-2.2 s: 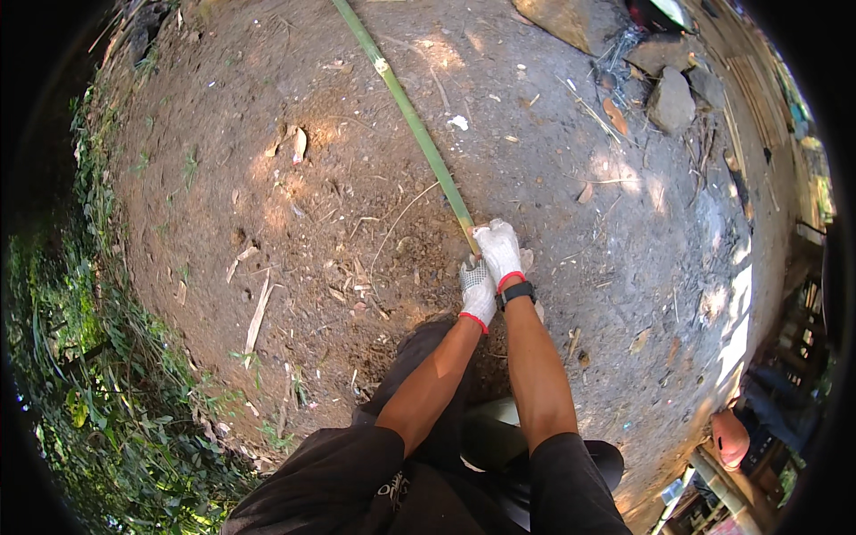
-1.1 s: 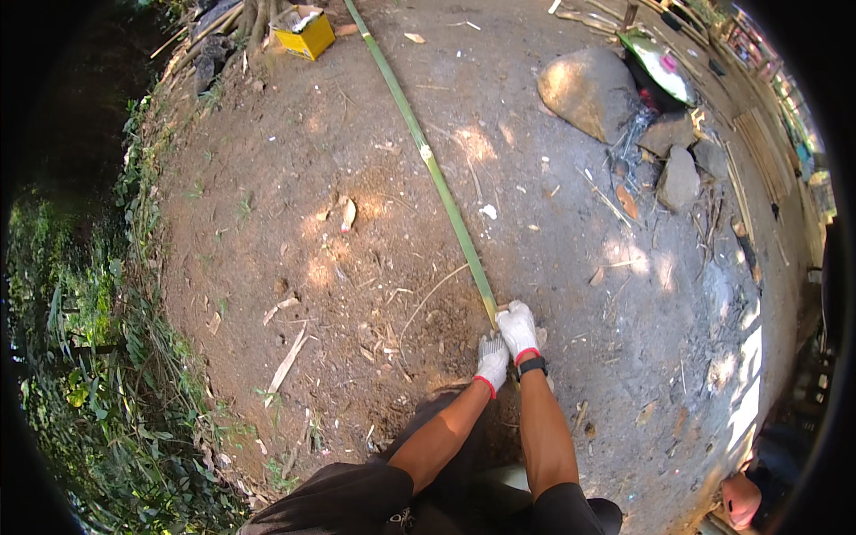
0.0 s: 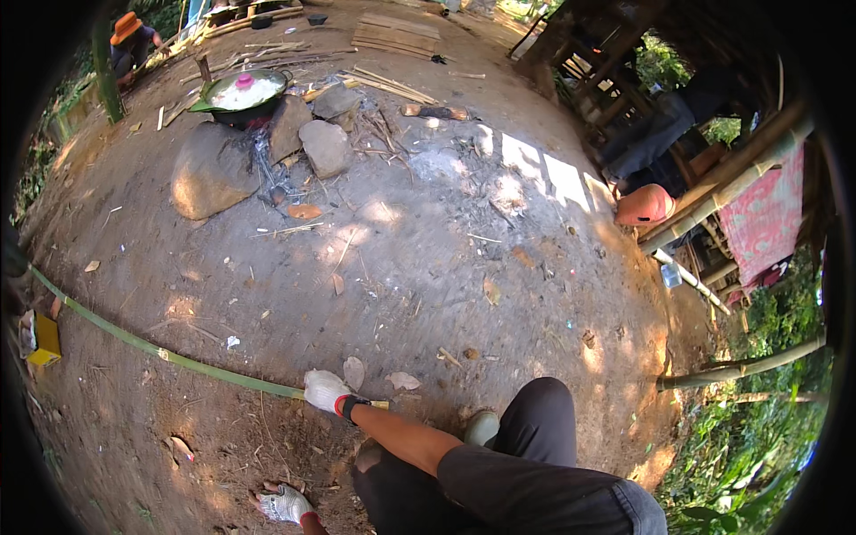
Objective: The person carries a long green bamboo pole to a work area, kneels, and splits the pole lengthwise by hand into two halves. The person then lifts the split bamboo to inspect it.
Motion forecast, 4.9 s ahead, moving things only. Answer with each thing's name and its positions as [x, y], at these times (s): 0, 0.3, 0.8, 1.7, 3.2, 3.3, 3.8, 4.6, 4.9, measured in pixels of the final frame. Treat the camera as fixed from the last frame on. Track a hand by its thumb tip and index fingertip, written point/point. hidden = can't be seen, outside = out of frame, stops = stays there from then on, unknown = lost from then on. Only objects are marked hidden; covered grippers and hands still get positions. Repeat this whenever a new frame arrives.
long green split bamboo pole: [169, 356] [173, 351] [187, 365] [184, 342] [184, 339] [183, 338] [181, 333] [155, 333] [152, 334]
left hand: [265, 485]/[254, 492] [265, 479]/[253, 488] [270, 483]/[262, 490] [317, 403]/[305, 398] [346, 403]/[334, 402] [359, 404]/[349, 402] [362, 393]/[340, 387] [326, 421]/[306, 409] [316, 421]/[303, 425]
right hand: [311, 389]/[314, 389] [317, 388]/[316, 385] [319, 401]/[318, 394] [315, 367]/[315, 358] [316, 367]/[316, 355] [315, 366]/[316, 355] [316, 363]/[317, 351] [315, 363]/[314, 352] [315, 367]/[313, 358]

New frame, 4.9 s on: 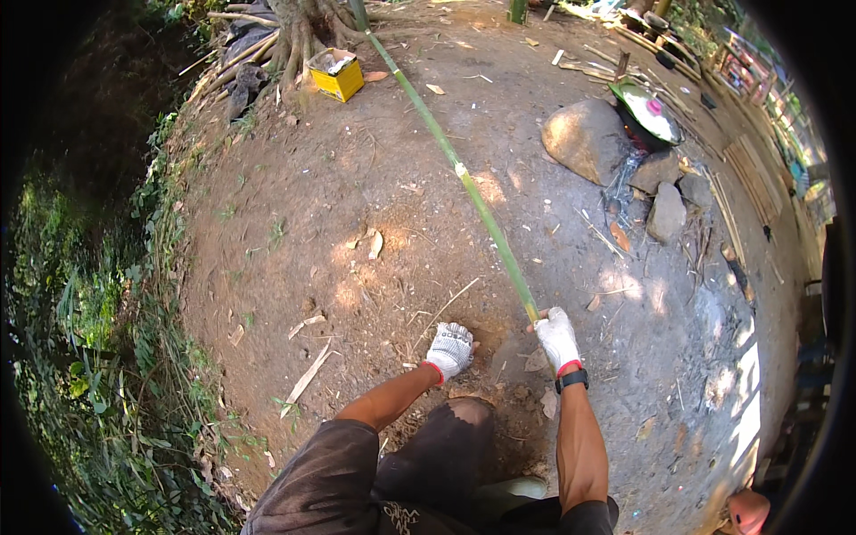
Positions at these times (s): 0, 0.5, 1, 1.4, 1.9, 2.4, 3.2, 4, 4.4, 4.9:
long green split bamboo pole: [464, 177] [474, 193] [472, 194] [478, 193] [482, 182] [564, 245] [537, 329] [105, 453] hidden hidden
left hand: [479, 352]/[466, 343] [480, 353]/[484, 335] [486, 360]/[485, 339] [486, 363]/[489, 340] [407, 365]/[374, 345] [391, 372]/[380, 368] outside/[629, 476] unknown
right hand: [533, 327]/[537, 321] [535, 320]/[542, 316] [534, 319]/[538, 315] [540, 319]/[543, 314] [543, 303]/[546, 301] [656, 481]/[657, 482] unknown

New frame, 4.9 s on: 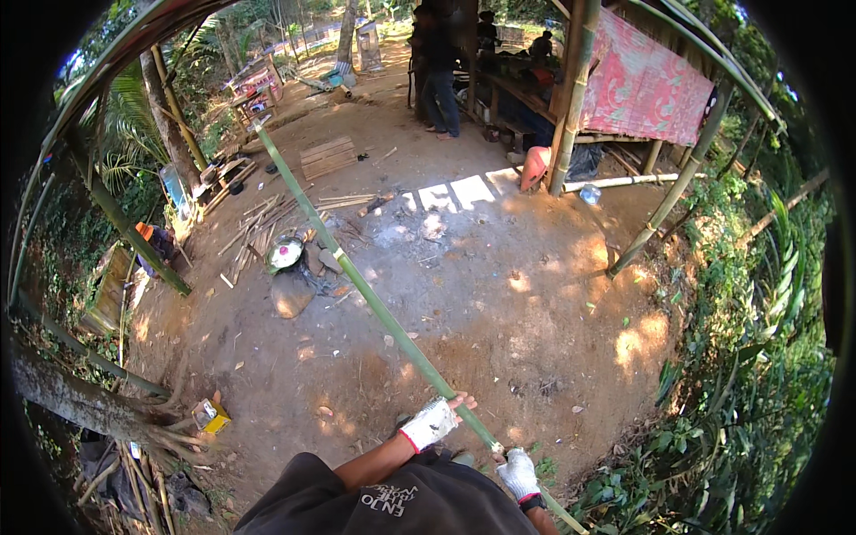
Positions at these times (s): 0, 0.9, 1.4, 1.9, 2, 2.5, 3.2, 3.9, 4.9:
long green split bamboo pole: [397, 333] [320, 199] [258, 246] [253, 232] [260, 226] [252, 150] [242, 111] [233, 137] [202, 113]
left hand: [456, 398]/[462, 391] [356, 291]/[356, 288] [295, 271]/[300, 261] [205, 261]/[213, 256] [200, 263]/[208, 259] [147, 230]/[151, 223] [74, 101]/[115, 60] unknown
right hand: [495, 458]/[507, 459] [295, 223]/[308, 202] [238, 171]/[239, 168] [242, 186]/[244, 184] [245, 191]/[246, 188] [256, 208]/[256, 205] [245, 256]/[255, 258] [242, 257]/[247, 251] [269, 269]/[272, 259]

